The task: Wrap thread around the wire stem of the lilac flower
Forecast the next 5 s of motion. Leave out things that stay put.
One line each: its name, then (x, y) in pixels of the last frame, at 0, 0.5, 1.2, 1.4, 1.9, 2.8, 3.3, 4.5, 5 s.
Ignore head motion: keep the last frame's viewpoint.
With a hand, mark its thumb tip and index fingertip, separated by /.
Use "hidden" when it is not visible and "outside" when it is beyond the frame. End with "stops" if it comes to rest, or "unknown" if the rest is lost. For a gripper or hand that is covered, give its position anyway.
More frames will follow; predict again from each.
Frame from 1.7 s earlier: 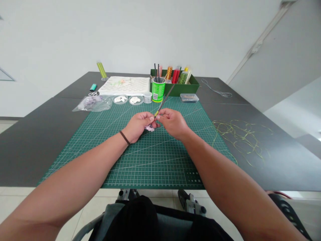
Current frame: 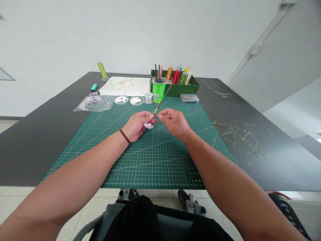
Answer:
left hand: (156, 116)/(152, 118) (157, 120)/(153, 122) (161, 124)/(155, 122) (158, 120)/(156, 122) (154, 117)/(155, 120) (154, 116)/(156, 120) (155, 116)/(155, 121) (157, 118)/(153, 120) (157, 119)/(157, 119)

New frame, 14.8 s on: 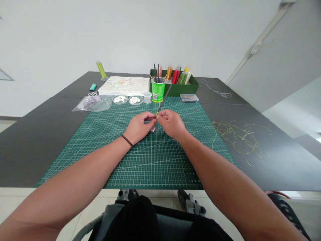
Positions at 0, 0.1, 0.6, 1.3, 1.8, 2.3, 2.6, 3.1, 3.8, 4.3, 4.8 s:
left hand: (156, 120)/(157, 119) (156, 119)/(156, 119) (155, 119)/(150, 115) (155, 119)/(147, 116) (157, 120)/(147, 118) (160, 122)/(154, 119) stops

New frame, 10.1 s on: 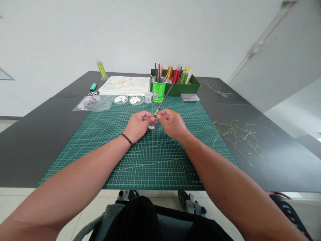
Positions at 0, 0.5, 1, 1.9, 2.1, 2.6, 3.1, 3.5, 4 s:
left hand: (156, 118)/(154, 119) (157, 119)/(155, 120) (158, 120)/(153, 122) (155, 125)/(158, 122) (156, 123)/(155, 123) (160, 118)/(155, 120) stops

